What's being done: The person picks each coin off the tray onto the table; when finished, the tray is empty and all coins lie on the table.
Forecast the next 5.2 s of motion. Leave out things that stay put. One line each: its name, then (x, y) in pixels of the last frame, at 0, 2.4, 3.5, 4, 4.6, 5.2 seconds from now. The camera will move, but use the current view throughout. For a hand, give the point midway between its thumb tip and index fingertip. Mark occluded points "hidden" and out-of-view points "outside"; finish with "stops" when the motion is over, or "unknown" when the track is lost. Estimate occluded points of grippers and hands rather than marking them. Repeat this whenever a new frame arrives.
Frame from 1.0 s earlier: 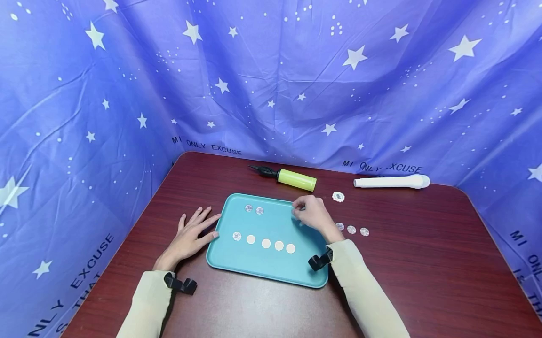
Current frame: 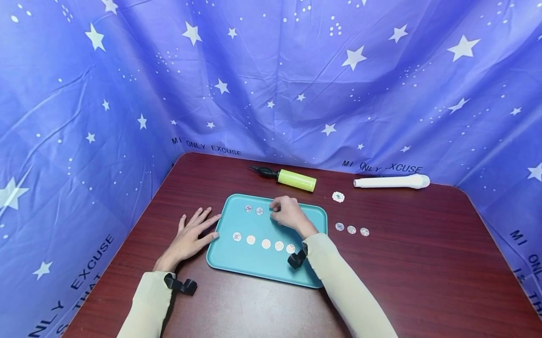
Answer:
round patterned coin: (259, 210) (259, 210) (259, 210) (259, 212) (264, 214) (274, 213)
right hand: (274, 212) (259, 209) (259, 211) (261, 212) (267, 211) (276, 209)

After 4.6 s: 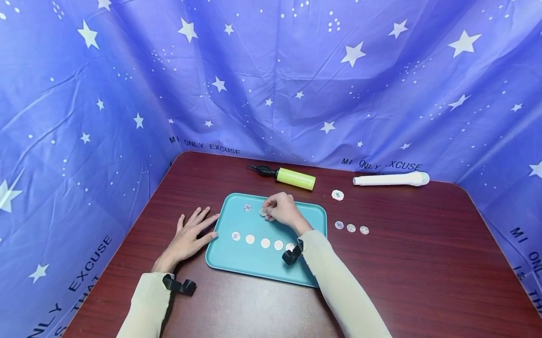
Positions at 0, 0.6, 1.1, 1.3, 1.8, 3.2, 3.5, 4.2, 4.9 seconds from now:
round patterned coin: (263, 213) (273, 212) (283, 212) (289, 212) (302, 214) (343, 216) (358, 219) (378, 229) (379, 230)
right hand: (266, 210) (275, 209) (287, 208) (293, 208) (307, 210) (352, 215) (363, 218) (385, 227) (387, 229)

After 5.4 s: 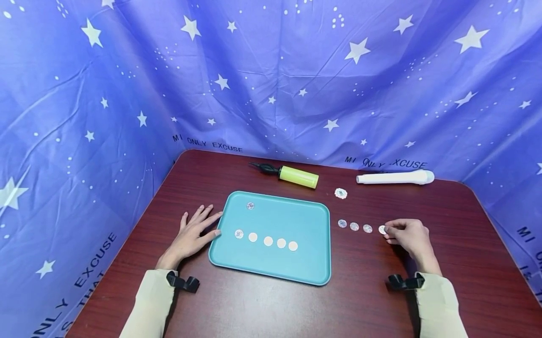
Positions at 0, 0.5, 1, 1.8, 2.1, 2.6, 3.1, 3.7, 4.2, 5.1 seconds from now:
right hand: (391, 229) (391, 227) (380, 210) (319, 197) (304, 200) (285, 203) (272, 207) (261, 205) (254, 204) (251, 202)

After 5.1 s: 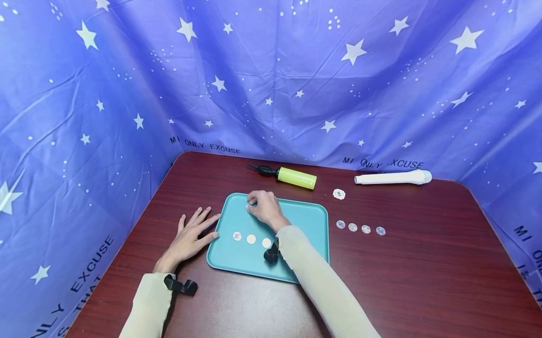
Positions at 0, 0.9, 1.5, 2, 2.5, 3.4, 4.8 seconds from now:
round patterned coin: (249, 207) (249, 209) (255, 211) (265, 212) (283, 211) (310, 214) (372, 221)
right hand: (249, 204) (250, 210) (258, 210) (267, 208) (286, 208) (315, 212) (379, 220)

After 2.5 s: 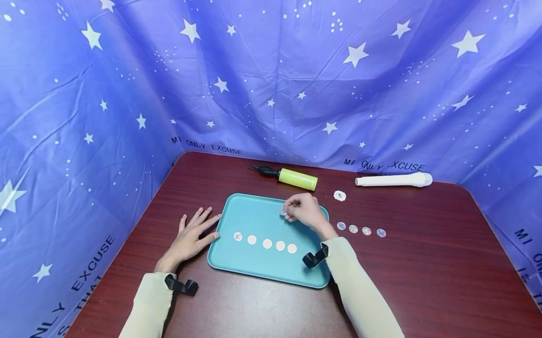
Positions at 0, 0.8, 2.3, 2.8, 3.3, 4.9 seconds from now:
round patterned coin: (284, 212) (311, 215) (373, 222) (390, 228) (396, 233) (396, 234)
right hand: (287, 209) (316, 213) (380, 221) (399, 227) (405, 231) (406, 233)

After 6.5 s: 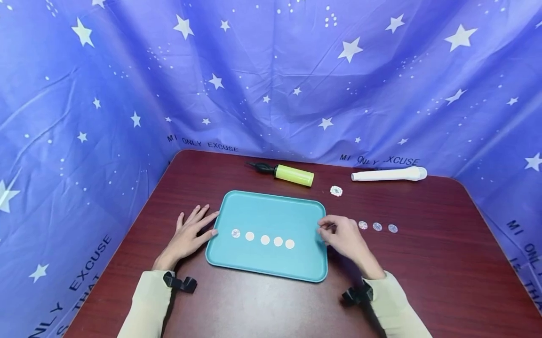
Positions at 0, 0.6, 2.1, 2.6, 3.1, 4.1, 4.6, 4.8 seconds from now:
right hand: (323, 230) (304, 239) (292, 245) stops

